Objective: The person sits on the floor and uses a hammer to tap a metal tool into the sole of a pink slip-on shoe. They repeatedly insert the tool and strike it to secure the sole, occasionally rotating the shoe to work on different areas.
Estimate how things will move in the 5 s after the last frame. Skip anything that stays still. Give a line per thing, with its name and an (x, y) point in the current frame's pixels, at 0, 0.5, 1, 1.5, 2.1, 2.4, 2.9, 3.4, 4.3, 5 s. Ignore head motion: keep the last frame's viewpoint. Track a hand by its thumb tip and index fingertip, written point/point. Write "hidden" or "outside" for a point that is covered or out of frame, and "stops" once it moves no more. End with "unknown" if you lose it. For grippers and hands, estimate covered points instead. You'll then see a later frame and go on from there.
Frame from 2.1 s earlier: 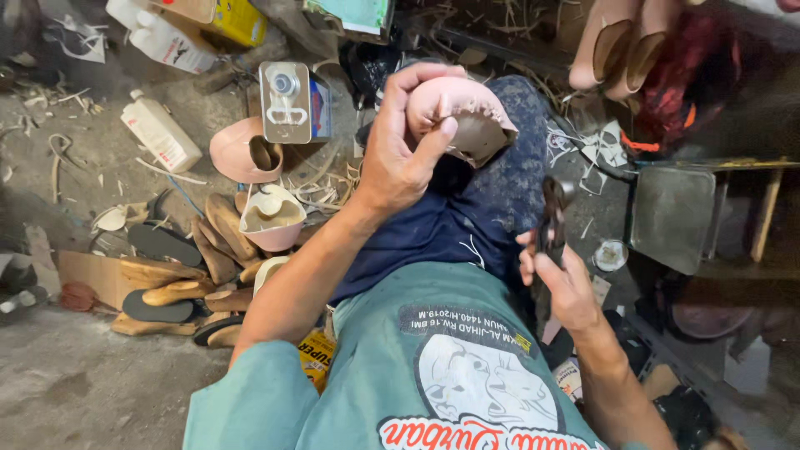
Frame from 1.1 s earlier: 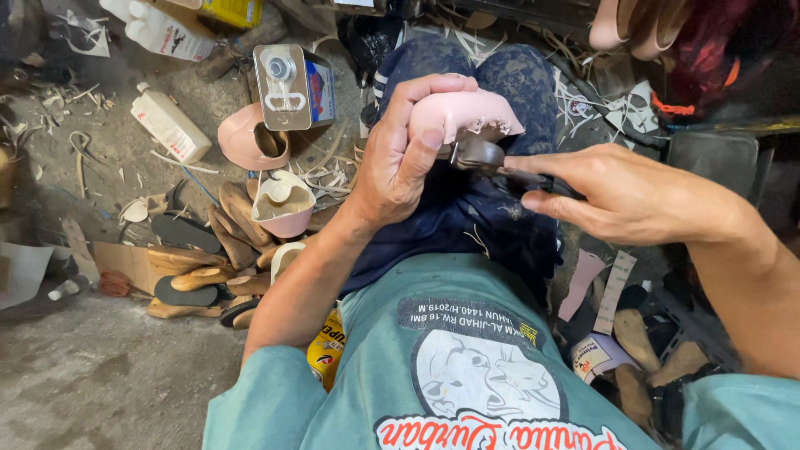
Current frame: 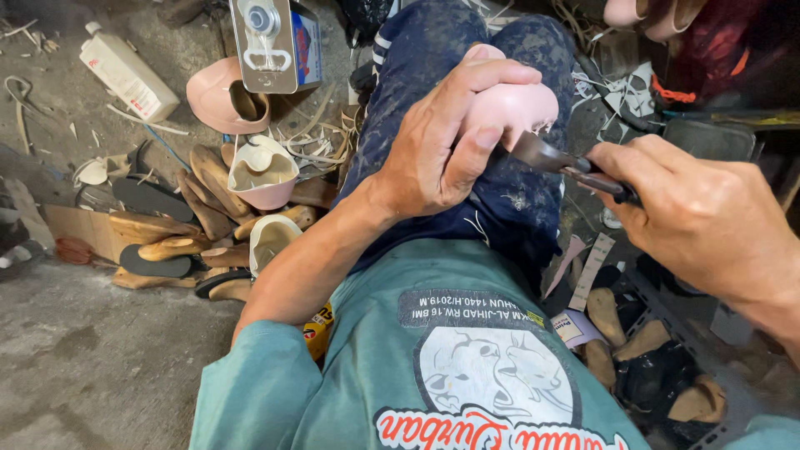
pink slip-on shoe on a wooden last: (506, 106) (528, 123) (530, 123) (526, 122) (524, 132) (512, 117) (521, 101) (525, 101) (487, 117) (465, 103)
dark metal lasting pliers: (569, 166) (597, 187) (576, 189) (594, 191) (566, 207) (567, 174) (574, 154) (558, 167) (493, 202) (432, 161)
left hand: (493, 135)/(526, 83) (522, 166)/(549, 116) (528, 166)/(554, 110) (526, 150)/(546, 108) (531, 163)/(545, 119) (501, 134)/(511, 89) (511, 128)/(526, 80) (520, 130)/(530, 83) (491, 143)/(501, 93) (463, 101)/(433, 39)
right hand: (617, 195)/(601, 163) (650, 252)/(617, 188) (619, 246)/(608, 197) (598, 221)/(571, 159) (574, 243)/(573, 198) (556, 200)/(544, 158) (555, 190)/(548, 154) (562, 219)/(557, 179) (493, 217)/(499, 215) outside

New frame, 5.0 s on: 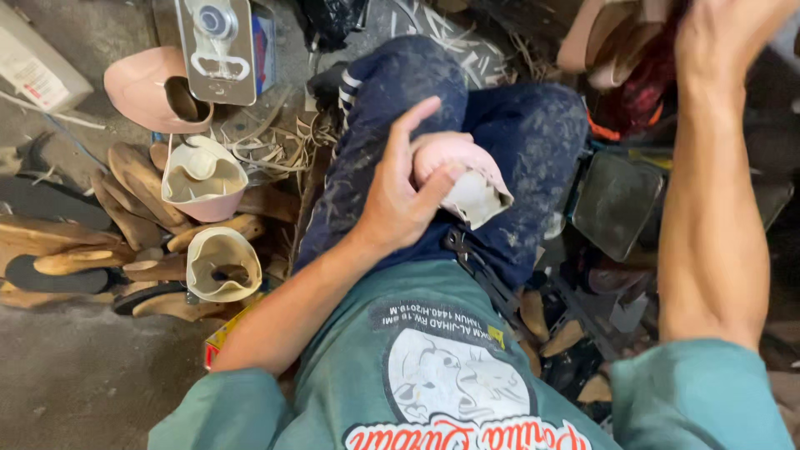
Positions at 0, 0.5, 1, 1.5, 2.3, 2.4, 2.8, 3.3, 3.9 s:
pink slip-on shoe on a wooden last: (462, 177) (468, 167) (469, 163) (468, 174) (460, 178) (455, 178) (448, 171) (447, 172) (486, 183)
cobbler's hammer with wooden handle: hidden (556, 114) (563, 98) (573, 118) (529, 211) (610, 268) (509, 203) (495, 203) (571, 224)
left hand: (461, 177)/(436, 110) (477, 176)/(449, 101) (472, 175)/(453, 98) (469, 182)/(445, 98) (461, 180)/(432, 98) (457, 177)/(426, 97) (454, 167)/(428, 91) (440, 176)/(429, 93) (536, 154)/(550, 114)
right hand: outside/(712, 24) (524, 154)/(519, 131) (542, 146)/(604, 147) (548, 147)/(576, 174) (500, 234)/(501, 213) (557, 258)/(538, 267) (477, 228)/(485, 214) (464, 225)/(464, 218) (545, 253)/(537, 259)

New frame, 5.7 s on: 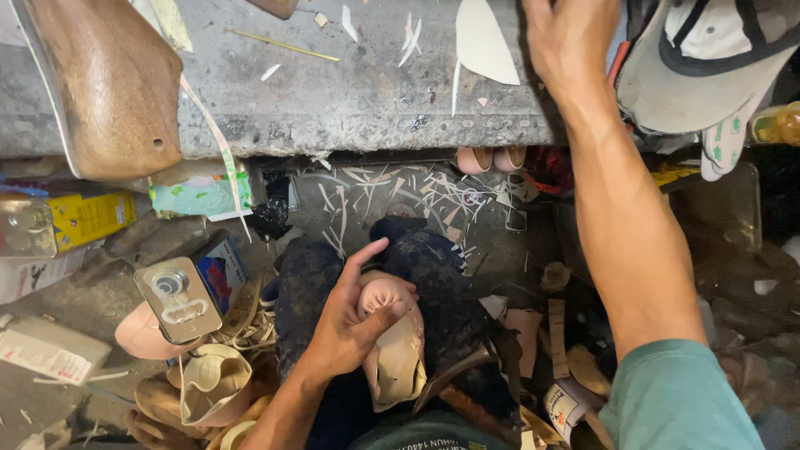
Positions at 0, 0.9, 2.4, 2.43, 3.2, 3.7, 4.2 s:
pink slip-on shoe on a wooden last: (391, 337) (371, 334) (386, 365) (385, 365) (382, 363) (380, 368) (390, 363)
cobbler's hammer with wooden handle: (462, 381) (462, 381) (564, 376) (567, 377) (479, 332) (574, 402) (463, 394)
small metal nail: hidden (415, 306) hidden hidden hidden (381, 354) hidden
left hand: (406, 310)/(386, 247) (396, 322)/(375, 244) (407, 340)/(388, 268) (407, 340)/(388, 268) (396, 334)/(380, 261) (361, 335)/(378, 259) (402, 342)/(386, 257)
right hand: outside (420, 300)/(424, 307) (532, 410)/(533, 376) (532, 410)/(530, 373) (446, 361)/(446, 365) (527, 435)/(519, 409) (501, 372)/(514, 370)

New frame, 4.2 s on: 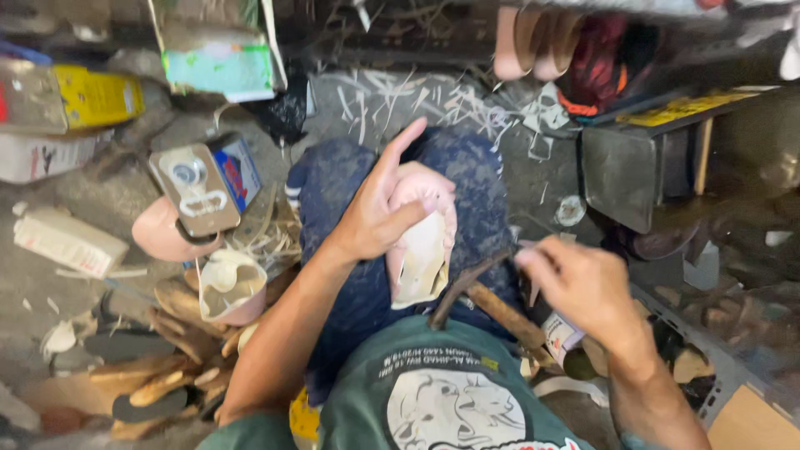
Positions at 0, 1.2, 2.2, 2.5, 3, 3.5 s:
pink slip-on shoe on a wooden last: (421, 238) (419, 227) (404, 223) (402, 223) stops
left hand: (436, 216)/(424, 128) (427, 203)/(412, 123) (427, 206)/(407, 125) (422, 206)/(407, 123) (420, 206)/(402, 121) (418, 207)/(402, 120)
right hand: (525, 264)/(538, 266) outside (454, 173)/(456, 183) (449, 193)/(452, 203) (449, 191)/(455, 200) (451, 190)/(455, 196)

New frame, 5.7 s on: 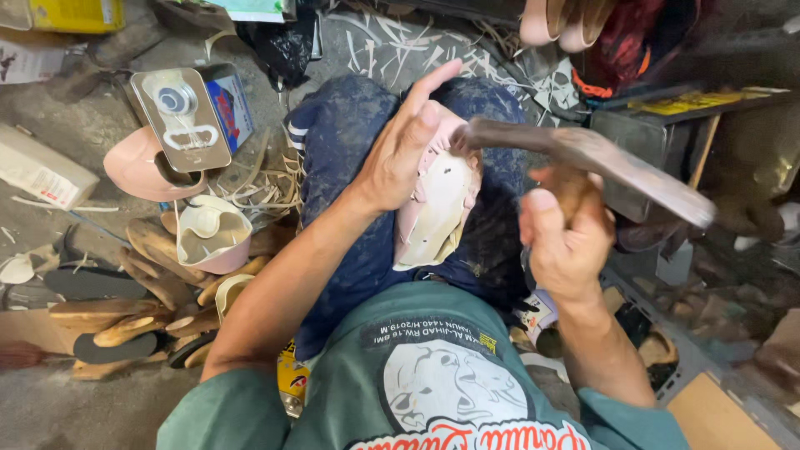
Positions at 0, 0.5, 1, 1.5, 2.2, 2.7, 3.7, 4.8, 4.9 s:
pink slip-on shoe on a wooden last: (439, 190) (454, 241) (459, 303) (457, 295) (457, 292) (443, 289) (426, 274) (459, 273) (452, 239)
cobbler's hammer with wooden handle: (575, 160) (664, 220) (679, 358) (588, 328) (585, 306) (576, 289) (546, 279) (603, 229) (607, 227)
left hand: (441, 125)/(467, 73) (477, 259)/(467, 144) (475, 323)/(464, 247) (477, 314)/(471, 240) (472, 306)/(463, 235) (455, 314)/(434, 234) (438, 310)/(403, 208) (562, 353)/(581, 327) (515, 305)/(518, 262)
right hand: (551, 201)/(549, 197) (610, 225)/(617, 206) (630, 373)/(615, 363) (554, 348)/(546, 315) (557, 330)/(550, 307) (540, 310)/(532, 290) (525, 305)/(533, 287) (578, 239)/(571, 267) (582, 236)/(571, 259)

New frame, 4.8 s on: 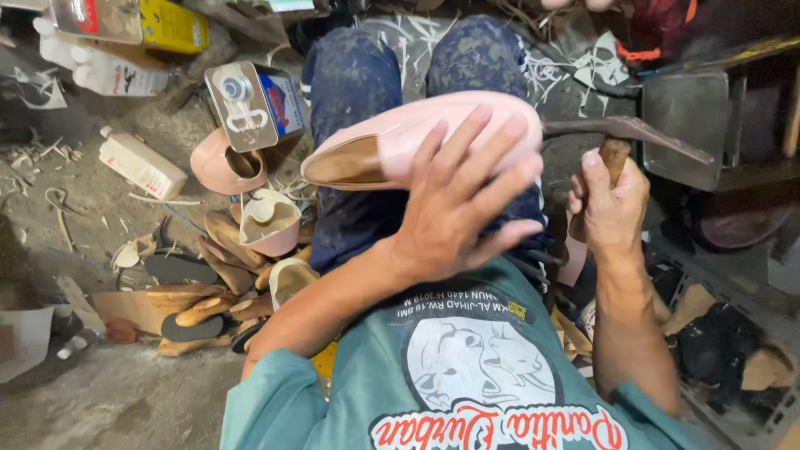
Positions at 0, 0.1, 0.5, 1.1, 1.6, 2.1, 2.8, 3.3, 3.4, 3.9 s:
pink slip-on shoe on a wooden last: (422, 140) (421, 119) (428, 117) (421, 118) (426, 122) (395, 128) (406, 133) (409, 130) (410, 130) (414, 134)
cobbler's hammer with wooden handle: (618, 144) (625, 145) (631, 123) (601, 103) hidden hidden hidden hidden hidden hidden
left hand: (544, 231)/(541, 172) (496, 192)/(483, 129) (441, 160)/(417, 122) (436, 160)/(415, 125) (456, 214)/(452, 198) (374, 154)/(413, 110) (368, 123)/(428, 100) (362, 122)/(431, 97) stops
right hand: (591, 161)/(589, 194) (597, 159)/(589, 187) (601, 142)/(587, 169) (576, 124)/(588, 135) unknown

